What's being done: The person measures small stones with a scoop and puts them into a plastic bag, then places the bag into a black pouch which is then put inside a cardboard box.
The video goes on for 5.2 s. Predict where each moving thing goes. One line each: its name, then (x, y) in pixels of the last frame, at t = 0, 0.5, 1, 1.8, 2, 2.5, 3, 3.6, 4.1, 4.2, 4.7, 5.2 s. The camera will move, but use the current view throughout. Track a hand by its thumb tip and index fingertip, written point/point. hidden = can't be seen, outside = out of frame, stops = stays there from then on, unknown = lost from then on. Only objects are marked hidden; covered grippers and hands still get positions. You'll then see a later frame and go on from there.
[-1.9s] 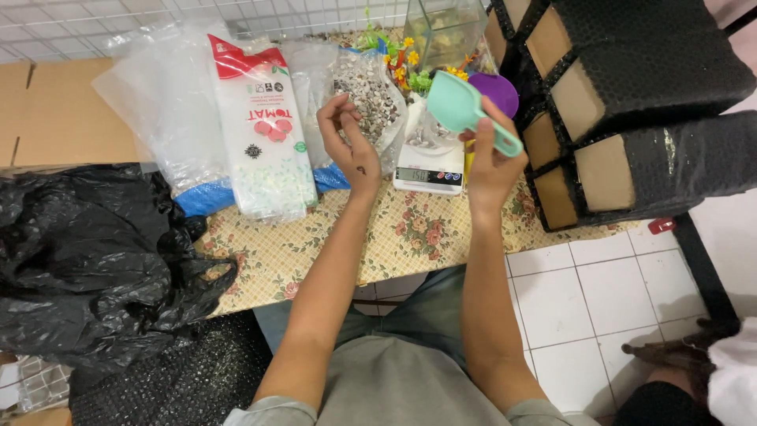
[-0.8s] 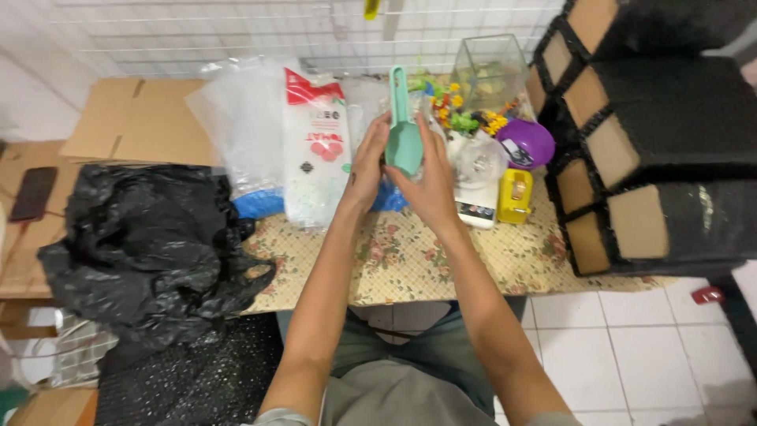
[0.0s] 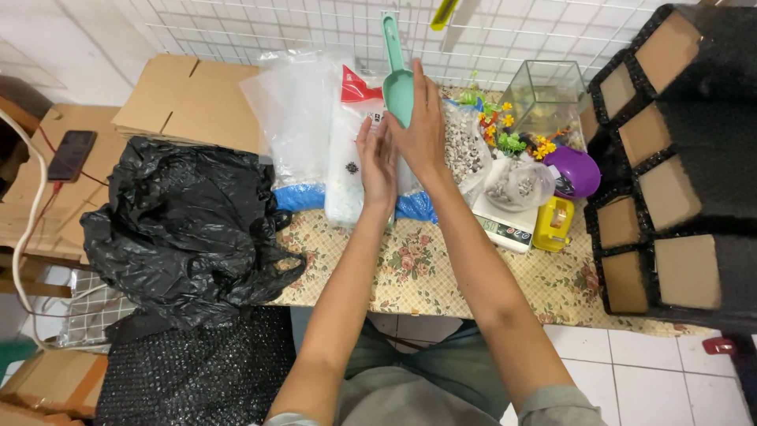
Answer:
small clear plastic bag of stones: (517, 186) (517, 186) (530, 182) (454, 146) (444, 136) (447, 143) (449, 146) (458, 160) (449, 163) (446, 166) (447, 158) (450, 166)
left hand: (372, 134)/(370, 118) (413, 147)/(417, 130) (453, 167)/(463, 158) (441, 163)/(440, 147) (430, 152)/(431, 144) (439, 163)/(430, 129) (448, 154)/(439, 124) (443, 160)/(447, 138) (434, 161)/(443, 145) (435, 163)/(443, 153) (432, 148)/(437, 149) (423, 145)/(442, 146)
right hand: (389, 112)/(420, 60) (475, 179)/(480, 163) (528, 179)/(533, 164) (442, 155)/(472, 115) (444, 156)/(449, 143) (454, 154)/(458, 147) (450, 156)/(466, 128) (491, 148)/(487, 137) (436, 156)/(438, 141) (443, 155)/(446, 148) (517, 140)/(509, 117) (452, 159)/(453, 148)

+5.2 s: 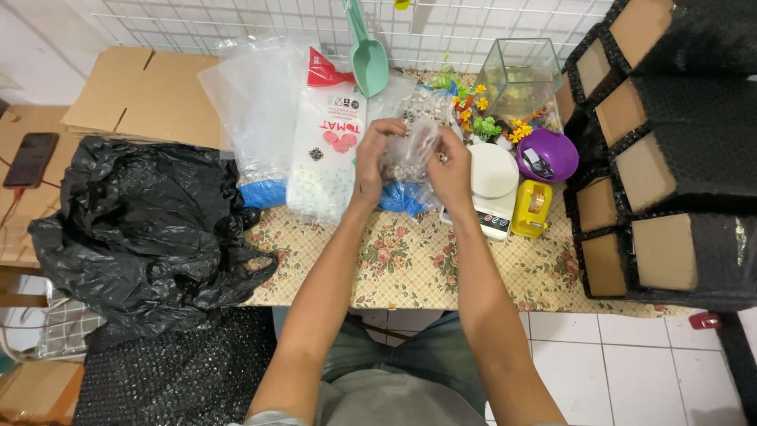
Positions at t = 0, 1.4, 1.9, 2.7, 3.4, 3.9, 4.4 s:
small clear plastic bag of stones: (413, 154) (407, 142) (426, 148) (419, 157) (408, 140) (425, 152) (412, 139)
left hand: (386, 132)/(407, 133) (380, 119)/(383, 104) (415, 134)/(410, 127) (394, 135)/(387, 155) (399, 130)/(393, 135) (420, 148)/(411, 135) (390, 125)/(398, 121)
right hand: (420, 146)/(420, 134) (444, 133)/(432, 135) (449, 136)/(472, 122) (459, 123)/(464, 107) (407, 131)/(426, 104) (456, 123)/(458, 117) (444, 131)/(433, 124)

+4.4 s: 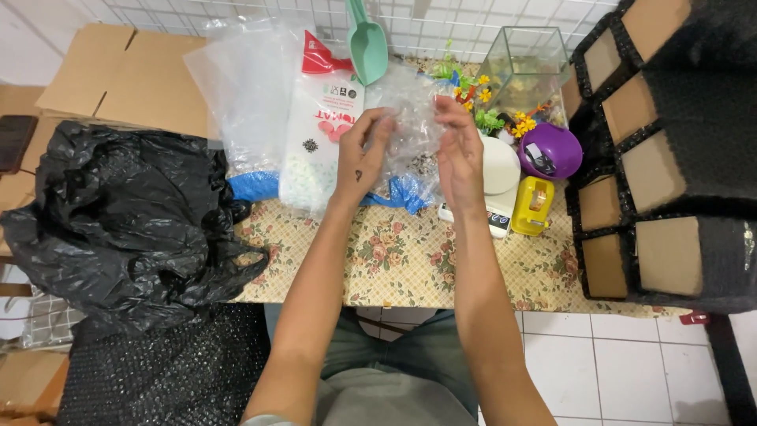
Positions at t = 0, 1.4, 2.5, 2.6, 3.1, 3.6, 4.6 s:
small clear plastic bag of stones: (413, 133) (389, 134) (384, 157) (384, 157) (394, 134) (386, 135) (391, 131)
left hand: (390, 118)/(398, 113) (357, 105)/(360, 102) (357, 114)/(364, 97) (360, 117)/(364, 104) (334, 105)/(354, 87) (335, 101)/(316, 87) (338, 100)/(350, 95)
right hand: (447, 126)/(436, 117) (405, 143)/(402, 144) (417, 144)/(411, 152) (418, 143)/(412, 152) (431, 128)/(423, 129) (430, 129)/(423, 123) (428, 128)/(421, 137)

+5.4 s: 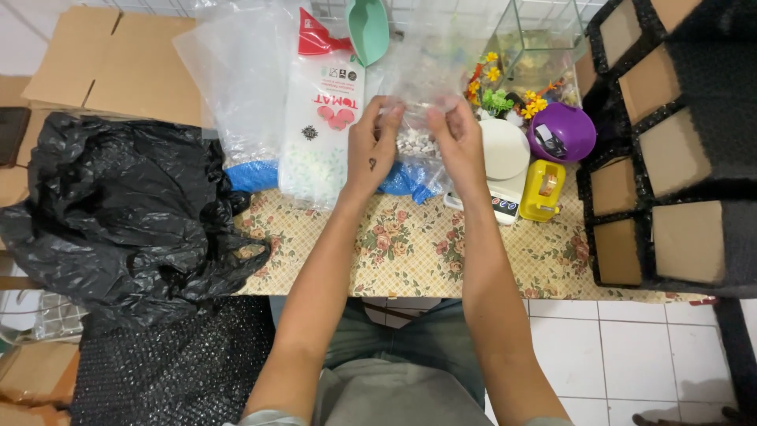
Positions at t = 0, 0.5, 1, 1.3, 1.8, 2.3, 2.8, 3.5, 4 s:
small clear plastic bag of stones: (416, 112) (413, 116) (411, 119) (408, 139) (419, 107) (411, 106) (414, 108) (410, 113) (413, 121)
left hand: (398, 108)/(404, 108) (400, 121)/(397, 111) (392, 114)/(394, 109) (380, 119)/(397, 109) (393, 144)/(400, 91) (388, 118)/(393, 92) (409, 110)/(398, 91) (421, 107)/(382, 85) (402, 121)/(400, 106)
right hand: (426, 109)/(433, 91) (433, 109)/(430, 98) (425, 116)/(422, 101) (439, 117)/(430, 104) (452, 127)/(446, 88) (432, 123)/(439, 83) (435, 105)/(434, 99) (432, 103)/(438, 103) (434, 110)/(440, 111)

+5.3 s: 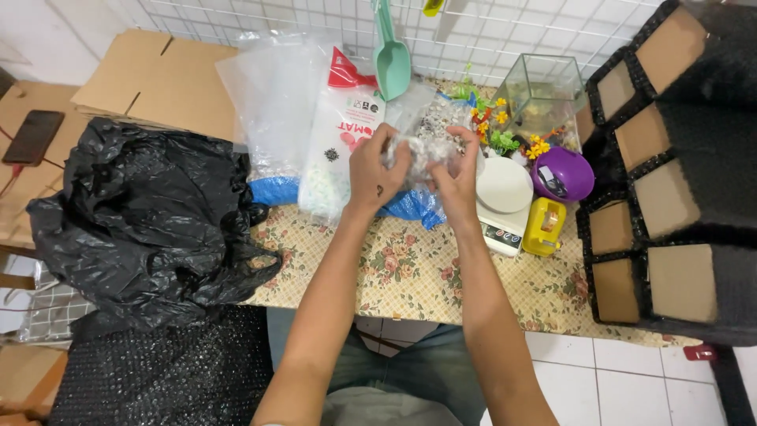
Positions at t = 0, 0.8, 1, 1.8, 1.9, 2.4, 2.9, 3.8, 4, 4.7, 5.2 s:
small clear plastic bag of stones: (423, 151) (402, 170) (401, 172) hidden hidden hidden hidden hidden hidden hidden hidden
small black plastic bag: hidden hidden hidden hidden hidden (120, 214) (126, 225) (280, 172) (335, 179) (403, 136) (398, 110)
left hand: (408, 147)/(402, 146) (396, 161)/(395, 157) (394, 155)/(392, 140) (223, 220)/(222, 206) (128, 237)/(126, 221) (121, 236)/(125, 221) (96, 251)/(88, 230) (198, 244)/(198, 242) (347, 208)/(323, 172) (374, 117)/(373, 106) (411, 164)/(401, 136)
right hand: (431, 163)/(448, 126) (409, 170)/(409, 164) (410, 170)/(409, 168) (345, 190)/(338, 171) (315, 203)/(300, 190) (146, 223)/(132, 211) (156, 212)/(142, 209) (334, 156)/(323, 154) (391, 178)/(373, 158) (425, 144)/(435, 126) (415, 163)/(419, 137)

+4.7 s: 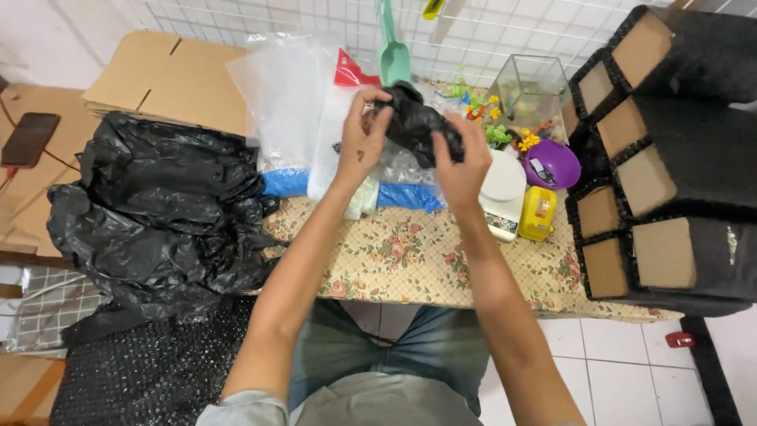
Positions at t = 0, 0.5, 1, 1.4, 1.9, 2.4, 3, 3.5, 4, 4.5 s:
small black plastic bag: (416, 123) (414, 97) (437, 102) (413, 121) (416, 140) (422, 133) (399, 150) (415, 131) (402, 120) (408, 121)
left hand: (389, 106)/(388, 95) (425, 148)/(416, 122) (406, 141)/(412, 125) (384, 125)/(398, 138) (395, 136)/(406, 143) (382, 124)/(405, 115) (354, 115)/(369, 130) (380, 130)/(388, 111) (368, 120)/(380, 106) (391, 153)/(384, 102)
right hand: (437, 131)/(447, 112) (430, 146)/(434, 121) (428, 140)/(450, 113) (434, 136)/(433, 127) (439, 130)/(434, 129) (462, 121)/(467, 113) (416, 139)/(413, 132) (451, 126)/(446, 119) (428, 134)/(435, 109) (417, 143)/(441, 103)

